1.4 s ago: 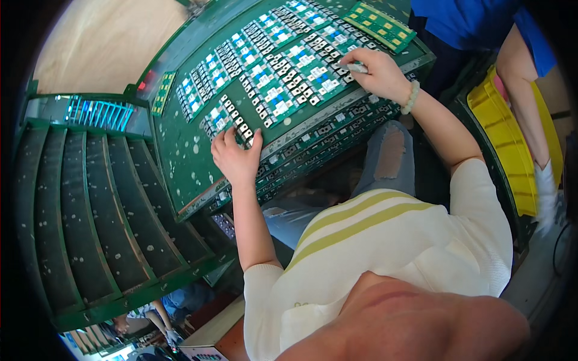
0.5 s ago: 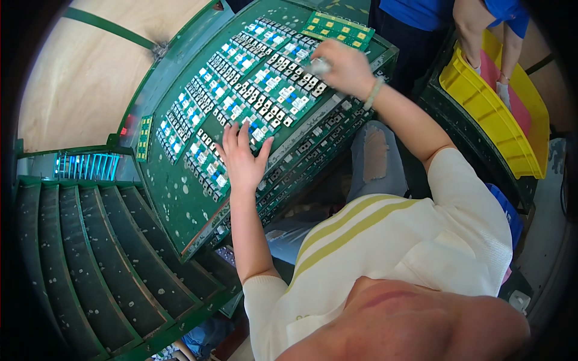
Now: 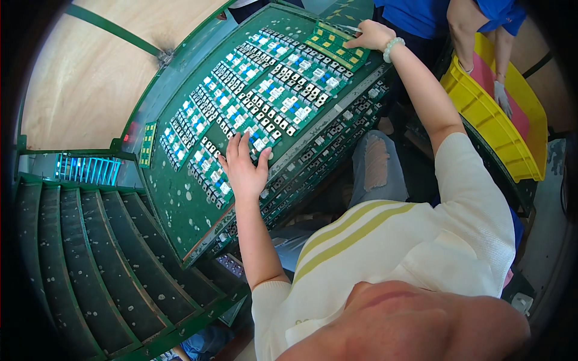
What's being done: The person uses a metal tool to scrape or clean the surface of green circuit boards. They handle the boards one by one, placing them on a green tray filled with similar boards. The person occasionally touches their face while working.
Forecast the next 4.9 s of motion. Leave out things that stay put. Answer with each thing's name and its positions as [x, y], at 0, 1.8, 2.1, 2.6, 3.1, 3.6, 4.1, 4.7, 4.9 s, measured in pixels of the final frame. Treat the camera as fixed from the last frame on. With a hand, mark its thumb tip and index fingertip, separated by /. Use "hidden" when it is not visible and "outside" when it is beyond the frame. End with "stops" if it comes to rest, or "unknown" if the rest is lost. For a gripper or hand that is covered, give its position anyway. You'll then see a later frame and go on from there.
green circuit board: [341, 40] [177, 145] [177, 146] [183, 142] [197, 129] [204, 124] [195, 134] [203, 131] [196, 133]
metal scraper blade: [350, 30] [215, 124] [218, 126] hidden hidden hidden hidden hidden hidden
long yellow tape strip: hidden [173, 138] [175, 139] [179, 134] [193, 113] [294, 69] [377, 51] [379, 63] [372, 65]
left hand: [266, 150]/[246, 135] [193, 134]/[187, 133] [193, 135]/[185, 131] [199, 133]/[195, 128] [221, 131]/[205, 122] [227, 131]/[212, 121] [212, 133]/[200, 123] [218, 132]/[209, 124] [203, 133]/[203, 125]
right hand: [347, 48]/[361, 38] [223, 127]/[219, 114] [224, 129]/[217, 115] [227, 128]/[210, 126] [209, 104]/[196, 100] outside [394, 58]/[388, 49] [396, 73]/[381, 57] [305, 81]/[290, 67]

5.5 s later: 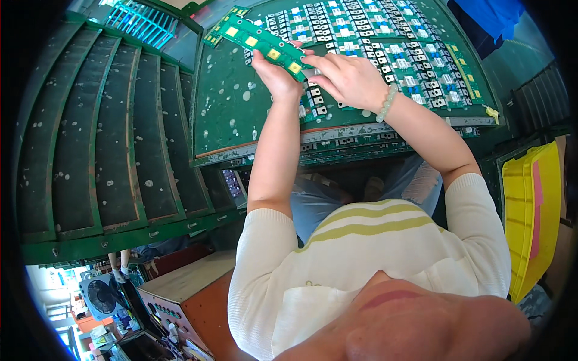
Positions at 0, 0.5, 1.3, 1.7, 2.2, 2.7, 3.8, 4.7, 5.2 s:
green circuit board: [266, 46] [267, 49] [294, 40] [295, 41] [295, 41] [301, 40] [318, 45] [334, 48] [334, 48]
bunch of yellow tape squares: hidden hidden [312, 38] [311, 42] [309, 46] [308, 50] [319, 33] [324, 8] [333, 7]
left hand: [254, 50]/[282, 40] [255, 54]/[282, 45] [274, 47]/[303, 38] [273, 48]/[298, 38] [274, 48]/[299, 38] [285, 46]/[308, 38] [314, 51]/[309, 31] [325, 54]/[320, 31] [328, 53]/[323, 29]
right hand: [316, 80]/[310, 61] [312, 86]/[305, 74] [328, 58]/[322, 44] [318, 70]/[314, 58] [316, 72]/[308, 57] [320, 66]/[314, 55] [325, 54]/[322, 40] [332, 26]/[327, 14] [341, 25]/[337, 13]

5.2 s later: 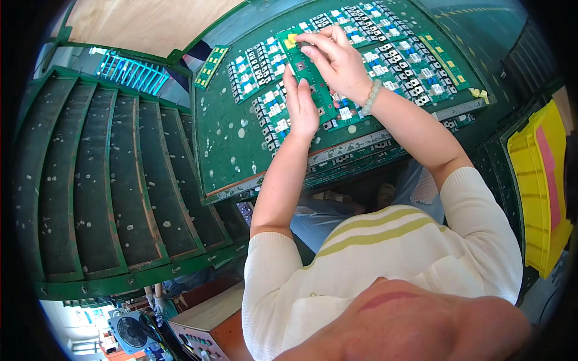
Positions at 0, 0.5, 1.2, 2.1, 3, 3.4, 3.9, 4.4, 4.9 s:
green circuit board: [307, 75] [309, 78] [300, 75] [301, 80] [313, 63] [325, 66] [322, 70] stops
metal scraper blade: hidden hidden hidden hidden [491, 82] [367, 18] [379, 29] [375, 32] [373, 32]
bunch of yellow tape squares: [292, 39] [289, 44] [408, 25] [484, 91] [485, 96] stops
left hand: [302, 81]/[293, 59] [305, 83]/[296, 60] [291, 80]/[295, 65] [288, 83]/[297, 71] [316, 94]/[299, 67] [327, 90]/[289, 67] [326, 93]/[251, 80] [324, 93]/[251, 81] [321, 89]/[259, 77]
right hand: [306, 52]/[299, 42] [303, 60]/[295, 47] [423, 41]/[413, 29] [489, 103]/[489, 94] [478, 81]/[473, 74] [355, 25]/[340, 32] [357, 35]/[348, 41] [352, 36]/[344, 39] [352, 34]/[346, 33]

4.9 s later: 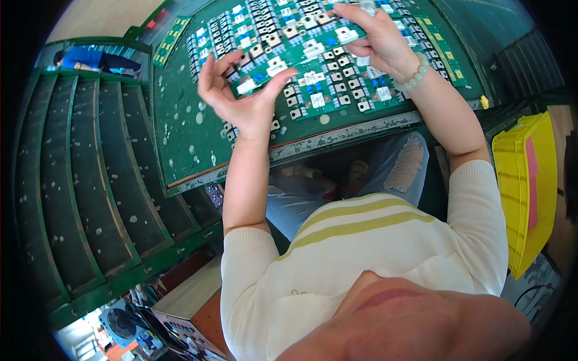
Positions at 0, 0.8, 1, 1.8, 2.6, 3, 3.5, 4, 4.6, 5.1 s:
green circuit board: [291, 50] [309, 53] [310, 51] [309, 48] [309, 47] [319, 52] [315, 43] [305, 43] [303, 44] [296, 34]
metal scraper blade: [368, 6] [396, 2] [394, 2] [387, 2] [384, 2] [378, 5] outside outside [386, 0] [371, 1]
left hand: [292, 71]/[212, 58] [305, 80]/[264, 84] [302, 80]/[274, 83] [297, 78]/[273, 82] [296, 78]/[264, 77] [301, 78]/[275, 76] [296, 69]/[240, 58] [288, 67]/[226, 58] [288, 70]/[221, 65] [231, 59]/[247, 54]
right hand: [340, 6]/[331, 4] [373, 3]/[354, 11] [369, 2]/[351, 10] [360, 0]/[356, 10] [358, 4]/[345, 7] [337, 23]/[353, 19] outside/[346, 6] [355, 1]/[346, 8] [353, 1]/[341, 7] outside/[349, 25]

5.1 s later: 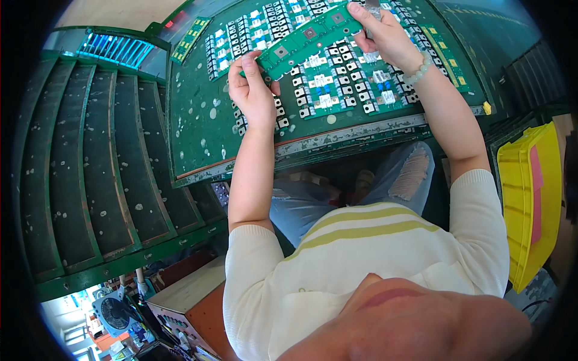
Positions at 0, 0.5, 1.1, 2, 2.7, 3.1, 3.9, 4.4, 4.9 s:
green circuit board: [305, 40] [305, 49] [303, 51] [308, 51] [309, 49] [307, 51] [308, 53] [302, 56] [301, 56]
metal scraper blade: [373, 9] [377, 11] [381, 13] [394, 18] [388, 12] [389, 10] [388, 7] [380, 9] [391, 20]
left hand: [245, 59]/[260, 56] [239, 64]/[254, 47] [235, 66]/[251, 51] [229, 66]/[250, 61] [236, 65]/[255, 60] [227, 63]/[256, 58] [216, 74]/[262, 59] [212, 74]/[259, 58] [206, 81]/[250, 58]
right hand: [351, 6]/[354, 32] [352, 7]/[347, 15] [352, 6]/[345, 17] [359, 11]/[356, 33] [359, 3]/[349, 11] [360, 3]/[357, 24] [365, 2]/[368, 34] [354, 7]/[365, 37] [365, 14]/[352, 18]

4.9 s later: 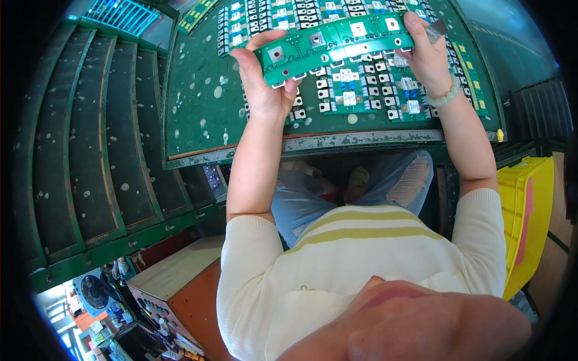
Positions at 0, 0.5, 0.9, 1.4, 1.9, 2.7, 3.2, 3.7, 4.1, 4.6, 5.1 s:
green circuit board: [337, 46] [338, 50] [339, 51] [341, 27] [322, 53] [334, 49] [332, 57] [327, 81] [323, 92] [321, 91] [333, 77]
metal scraper blade: [435, 32] [438, 37] [439, 40] hidden hidden hidden hidden hidden [389, 72] [395, 65] [411, 54]
left hand: [223, 54]/[278, 35] [215, 80]/[279, 45] [217, 99]/[288, 48] [270, 31]/[299, 34] [265, 65]/[284, 74] [298, 67]/[297, 79] [303, 75]/[299, 80] [290, 88]/[290, 91] [279, 93]/[282, 99] [277, 92]/[282, 101] [212, 33]/[196, 31]
right hand: [411, 19]/[395, 18] [416, 24]/[400, 31] [416, 27]/[400, 32] [406, 14]/[399, 9] [375, 29]/[367, 24] [374, 22]/[369, 17] [376, 28]/[371, 24] [370, 57]/[370, 54] [367, 66]/[371, 67] [368, 64]/[371, 71] [382, 48]/[379, 57]

